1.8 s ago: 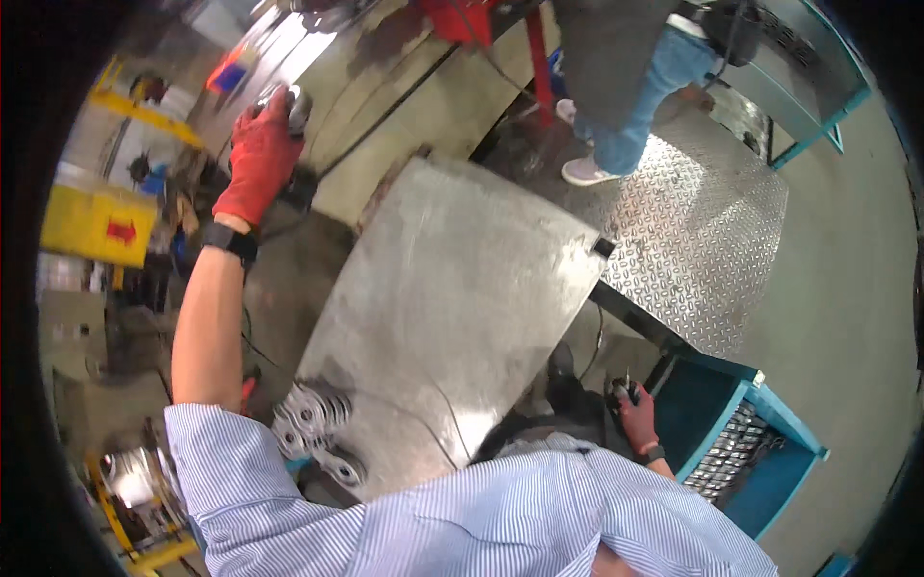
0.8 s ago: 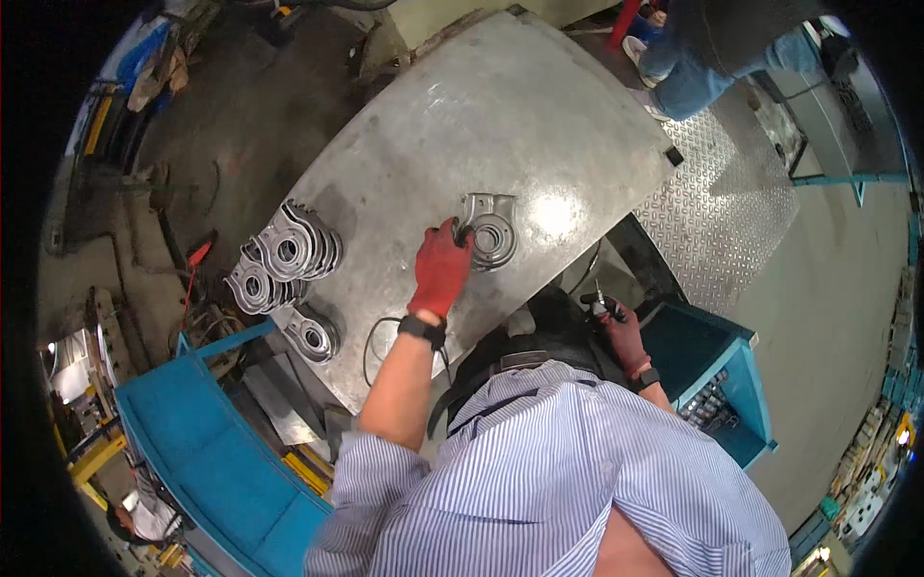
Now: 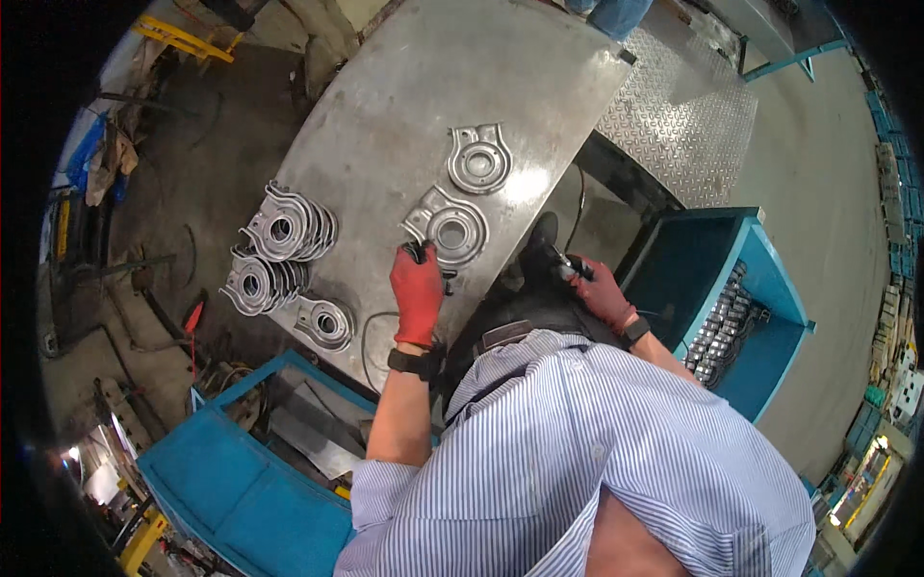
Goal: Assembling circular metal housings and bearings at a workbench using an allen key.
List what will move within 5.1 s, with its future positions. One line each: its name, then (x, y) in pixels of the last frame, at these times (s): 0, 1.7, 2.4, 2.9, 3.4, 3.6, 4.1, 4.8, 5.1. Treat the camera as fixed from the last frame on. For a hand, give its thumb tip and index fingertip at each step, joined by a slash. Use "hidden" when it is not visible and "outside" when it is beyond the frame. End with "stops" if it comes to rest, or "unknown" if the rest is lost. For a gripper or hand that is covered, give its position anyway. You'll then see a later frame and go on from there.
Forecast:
small handheld metal-tipped tool: (572, 267) (532, 251) (540, 243) (539, 241) (543, 236) (549, 237) (564, 236) (539, 240) (536, 243)
circular metal housing: (450, 231) (478, 228) (474, 238) (327, 329) (321, 326) stops
circular metal housing: (478, 162) (478, 162) (478, 162) (478, 162) (478, 162) (478, 162) (477, 162) (489, 208) (489, 210)
left hand: (439, 244)/(426, 249) (478, 234)/(465, 235) (470, 247)/(456, 247) (315, 340)/(309, 343) (311, 340)/(297, 344) (335, 296)/(315, 295) (477, 170)/(443, 157) (486, 216)/(467, 219) (489, 217)/(469, 216)
right hand: (573, 278)/(568, 261) (548, 269)/(539, 250) (550, 257)/(545, 237) (548, 252)/(543, 233) (550, 250)/(548, 231) (553, 250)/(551, 230) (568, 252)/(567, 233) (549, 257)/(547, 236) (549, 260)/(547, 241)

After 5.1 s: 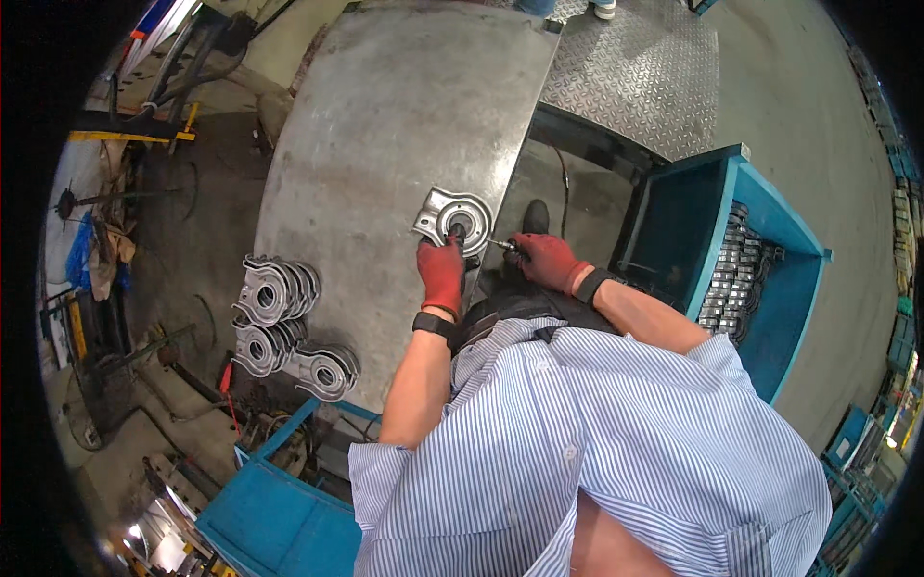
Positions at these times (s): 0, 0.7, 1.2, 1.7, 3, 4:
small handheld metal-tipped tool: (510, 247) (512, 244) (510, 241) (541, 231) (543, 237) (617, 187)
circular metal housing: (458, 225) (459, 222) (463, 222) (446, 250) (262, 342) hidden
left hand: (460, 231)/(443, 235) (463, 230)/(445, 239) (468, 227)/(453, 234) (440, 254)/(432, 252) (263, 352)/(264, 358) unknown
right hand: (525, 261)/(520, 241) (527, 258)/(522, 237) (522, 253)/(519, 232) (536, 238)/(532, 222) (544, 244)/(543, 234) (615, 195)/(617, 185)

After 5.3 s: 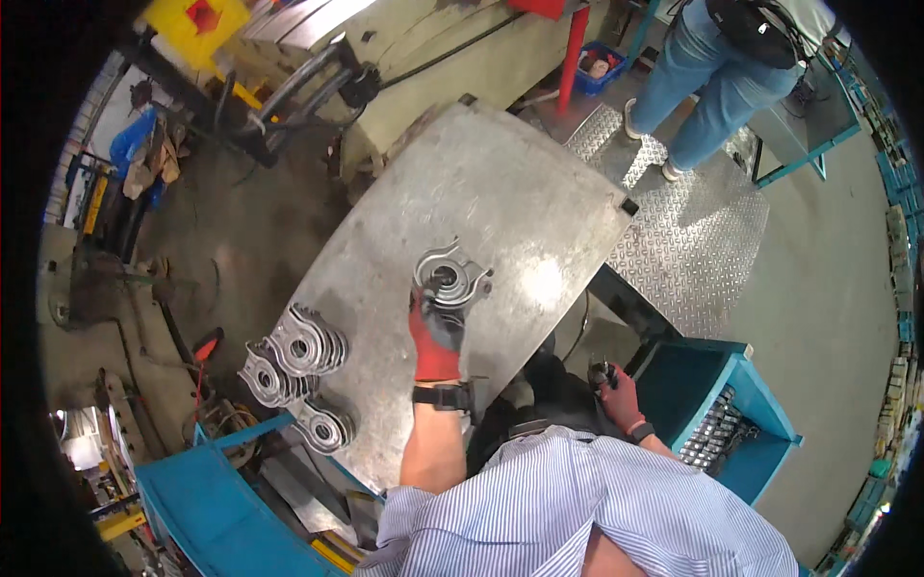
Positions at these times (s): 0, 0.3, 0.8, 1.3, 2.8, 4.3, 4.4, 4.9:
small handheld metal-tipped tool: (606, 375) (595, 380) (553, 396) (512, 412) (507, 401) (538, 394) (540, 393) (530, 393)
circular metal housing: (448, 276) (476, 323) (474, 325) (464, 374) (468, 369) (326, 416) (326, 415) (318, 420)
circular metal housing: (449, 284) (479, 332) (498, 327) stops
left hand: (433, 286)/(441, 272) (475, 346)/(475, 345) (463, 337)/(457, 341) (458, 388)/(462, 395) (467, 385)/(460, 392) (309, 426)/(307, 424) (309, 425)/(309, 424) (307, 429)/(303, 432)
right hand: (607, 380)/(610, 366) (593, 389)/(596, 373) (553, 413)/(554, 391) (520, 426)/(518, 405) (516, 421)/(517, 402) (540, 407)/(540, 386) (543, 408)/(544, 387) (532, 407)/(538, 387)

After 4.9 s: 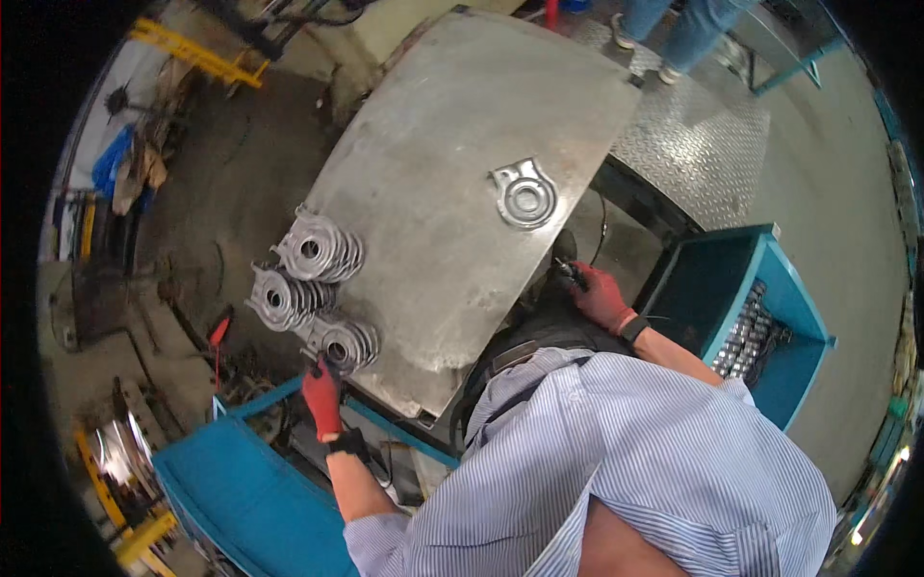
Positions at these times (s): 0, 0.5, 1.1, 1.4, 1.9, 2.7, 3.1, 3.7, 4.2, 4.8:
small handheld metal-tipped tool: (570, 271) (597, 264) (584, 261) (568, 258) (563, 258) (562, 259) (564, 256) (593, 256) (590, 261) (592, 269)
circular metal housing: (525, 198) (525, 198) (527, 221) (525, 222) (518, 228) (522, 225) (524, 225) (511, 247) (317, 255) (304, 255)
left hand: (326, 357)/(322, 364) (494, 221)/(459, 211) (520, 228)/(514, 232) (522, 235)/(512, 236) (517, 240)/(499, 247) (522, 237)/(505, 247) (526, 237)/(509, 244) (503, 244)/(492, 247) (309, 261)/(303, 267) (299, 266)/(284, 266)
right hand: (575, 286)/(578, 265) (602, 281)/(603, 258) (588, 279)/(589, 256) (575, 279)/(577, 257) (574, 279)/(573, 258) (568, 273)/(571, 256) (574, 274)/(572, 254) (590, 260)/(591, 251) (588, 266)/(589, 254) (590, 280)/(594, 264)

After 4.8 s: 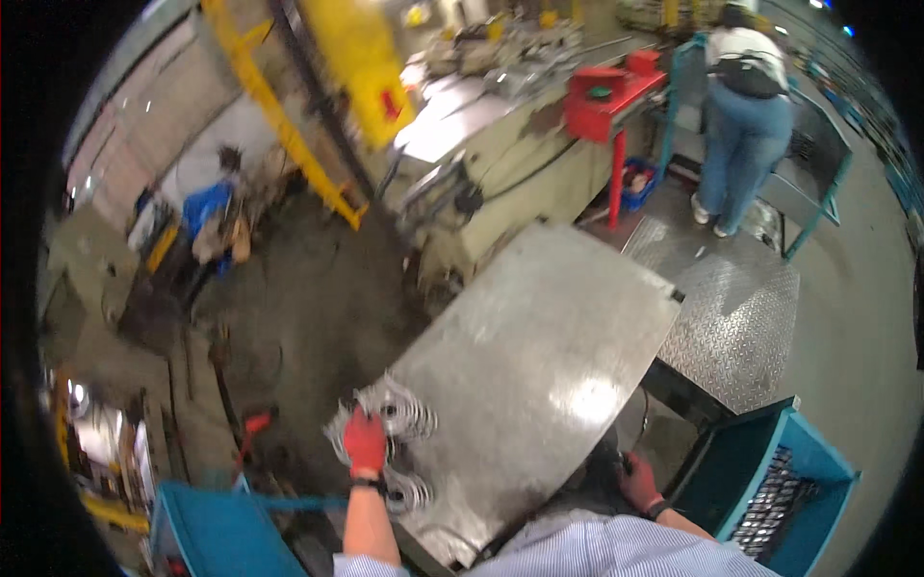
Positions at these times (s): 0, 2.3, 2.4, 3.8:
small handheld metal-tipped tool: (625, 462) (690, 396) (688, 395) (614, 461)
circular metal housing: hidden (567, 349) (568, 358) (561, 439)
circular metal housing: hidden (572, 352) (572, 362) (577, 370)
left hand: (381, 414)/(367, 408) (563, 354)/(560, 348) (566, 369)/(563, 364) (556, 446)/(547, 452)
right hand: (622, 471)/(627, 457) (690, 400)/(690, 390) (688, 402)/(688, 390) (617, 472)/(615, 457)

